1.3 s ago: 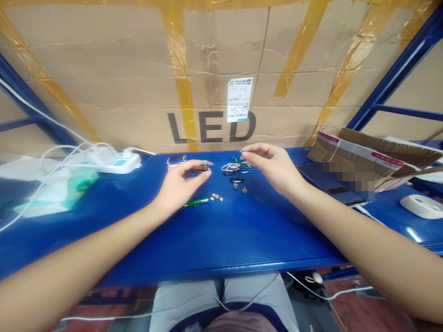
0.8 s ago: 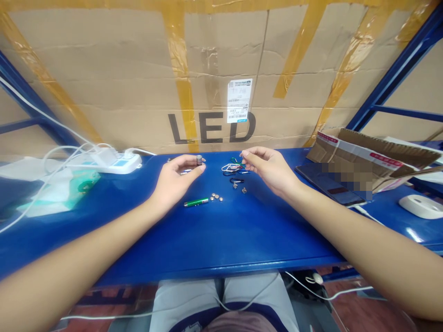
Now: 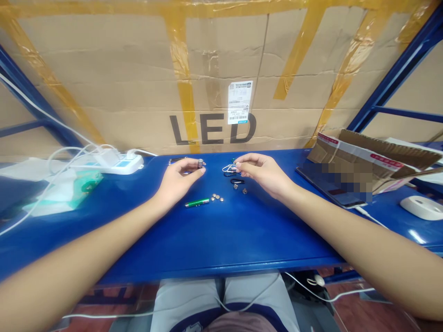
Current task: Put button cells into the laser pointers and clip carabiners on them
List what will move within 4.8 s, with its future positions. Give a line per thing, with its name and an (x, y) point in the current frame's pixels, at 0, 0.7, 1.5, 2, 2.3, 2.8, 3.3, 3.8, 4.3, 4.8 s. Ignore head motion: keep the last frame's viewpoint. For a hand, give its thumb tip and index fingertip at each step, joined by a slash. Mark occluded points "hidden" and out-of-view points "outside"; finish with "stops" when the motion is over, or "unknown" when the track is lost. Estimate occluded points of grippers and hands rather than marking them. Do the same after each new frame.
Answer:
black laser pointer: (197, 165) (209, 180) (211, 183) (209, 180) (210, 181) (211, 183) (214, 186) (215, 187) (213, 184) (215, 189)
silver end cap: (245, 191) (245, 191) (245, 191) (245, 191) (245, 191) (245, 191) (243, 190) (242, 189) (241, 189) (226, 184)
small button cell: (235, 163) (225, 173) (217, 182) (215, 179) (216, 180) hidden hidden hidden hidden hidden
small button cell: (222, 199) (222, 199) (222, 199) (221, 198) (224, 198) (231, 167) (222, 183) (222, 186) hidden hidden
left hand: (207, 169)/(204, 164) (218, 186)/(217, 180) (221, 188)/(220, 182) (218, 185)/(216, 179) (218, 185)/(217, 180) (219, 187)/(218, 182) (221, 192)/(221, 187) (220, 192)/(222, 188) (221, 189)/(221, 184) (224, 191)/(225, 189)
right hand: (234, 166)/(235, 163) (225, 178)/(227, 174) (225, 187)/(221, 177) (227, 201)/(223, 202) (227, 198)/(225, 198) (230, 168)/(230, 166) (223, 182)/(224, 180) (225, 178)/(228, 181) (240, 192)/(250, 196) (227, 178)/(235, 187)

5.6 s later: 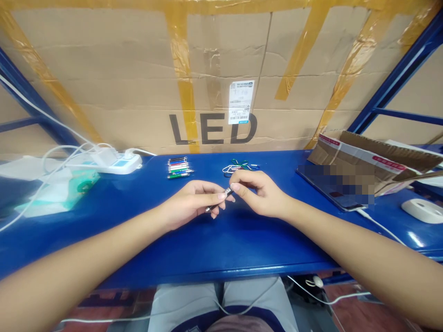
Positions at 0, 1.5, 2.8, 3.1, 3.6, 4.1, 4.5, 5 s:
black laser pointer: (217, 202) (221, 200) (220, 195) (219, 194) (213, 200) (214, 197) (217, 195) (223, 192)
left hand: (231, 195)/(232, 200) (236, 204)/(236, 206) (223, 198)/(224, 199) (232, 196)/(229, 199) (228, 197)/(228, 201) (228, 195)/(229, 196) (233, 199)/(230, 202) (223, 196)/(225, 192)
right hand: (231, 185)/(237, 197) (232, 192)/(246, 201) (220, 185)/(240, 195) (226, 177)/(240, 191) (223, 186)/(240, 198) (225, 179)/(240, 193) stops

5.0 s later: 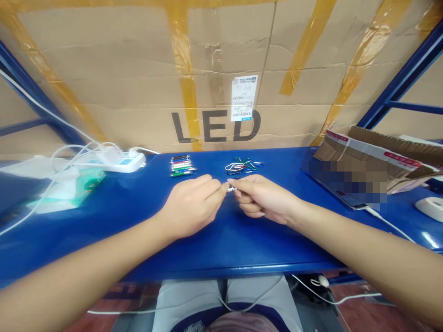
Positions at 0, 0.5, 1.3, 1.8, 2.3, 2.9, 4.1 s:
black laser pointer: (225, 190) (216, 191) (217, 201) (218, 204) (219, 215) (217, 210) (214, 200)
silver end cap: (232, 188) (232, 185) (231, 190) (234, 195) (236, 208) (233, 202) (228, 194)
left hand: (224, 194)/(227, 190) (230, 192)/(230, 190) (235, 191)/(236, 198) (232, 194)/(234, 208) (233, 208)/(232, 223) (236, 205)/(235, 214) (227, 198)/(228, 200)
right hand: (226, 179)/(243, 194) (226, 173)/(243, 188) (228, 181)/(239, 197) (237, 193)/(243, 201) (239, 210)/(245, 219) (232, 204)/(243, 212) (225, 182)/(242, 203)

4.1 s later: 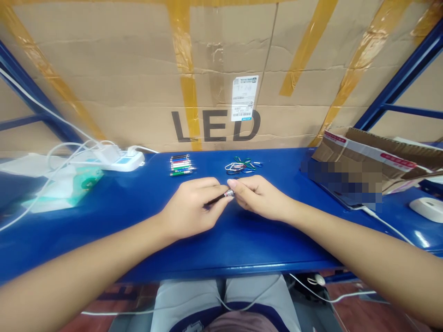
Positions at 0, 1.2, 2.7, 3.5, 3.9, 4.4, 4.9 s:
black laser pointer: (217, 199) (214, 181) (217, 183) stops
silver end cap: (230, 193) (290, 235) (290, 235) (290, 235) (288, 236) (250, 187) (244, 179)
left hand: (230, 197)/(230, 199) (227, 183)/(224, 180) (230, 188)/(227, 183) (233, 192)/(231, 188) (230, 192)/(228, 187) stops
right hand: (229, 181)/(245, 202) (237, 183)/(233, 183) (231, 179)/(231, 182) (234, 191)/(229, 184) (295, 240)/(283, 238) (253, 191)/(253, 191) (243, 180)/(244, 176)

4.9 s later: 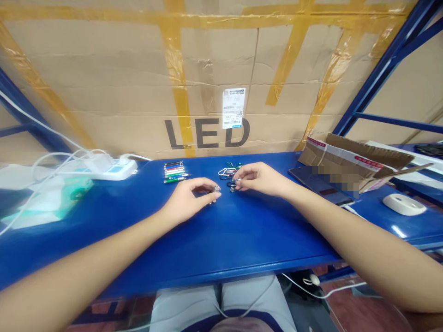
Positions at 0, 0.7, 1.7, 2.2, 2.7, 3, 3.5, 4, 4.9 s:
black laser pointer: (210, 189) (212, 190) (214, 190) (218, 193) (218, 201) (217, 206) (221, 198) (186, 180) hidden
silver end cap: (236, 184) (227, 193) (229, 191) (230, 190) (229, 191) (229, 195) (228, 196) (194, 179) hidden
left hand: (222, 195)/(219, 191) (223, 194)/(219, 189) (227, 193)/(224, 188) (231, 196)/(230, 194) (229, 195)/(231, 203) (230, 200)/(230, 209) (222, 203)/(225, 202) (190, 182)/(188, 180) (202, 206)/(198, 206)
right hand: (235, 185)/(236, 181) (227, 195)/(226, 195) (232, 177)/(240, 189) (230, 189)/(237, 196) (230, 188)/(238, 196) (233, 196)/(239, 204) (227, 192)/(235, 204) (232, 186)/(232, 187) (220, 206)/(211, 205)

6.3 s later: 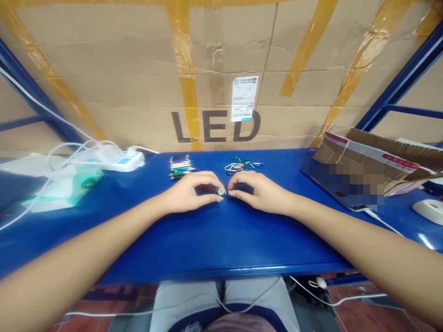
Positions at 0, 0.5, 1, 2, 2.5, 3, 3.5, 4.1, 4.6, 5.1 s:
small button cell: (228, 193) (227, 185) (227, 186) (227, 180) (225, 184) (226, 189) (227, 189) (225, 188) hidden hidden
right hand: (231, 193)/(230, 194) (231, 189)/(230, 188) (229, 188)/(230, 187) (231, 182)/(228, 181) (229, 187)/(225, 184) (228, 192)/(223, 188) (230, 196)/(225, 186) (238, 194)/(235, 194) (231, 189)/(229, 188) (232, 189)/(229, 186)

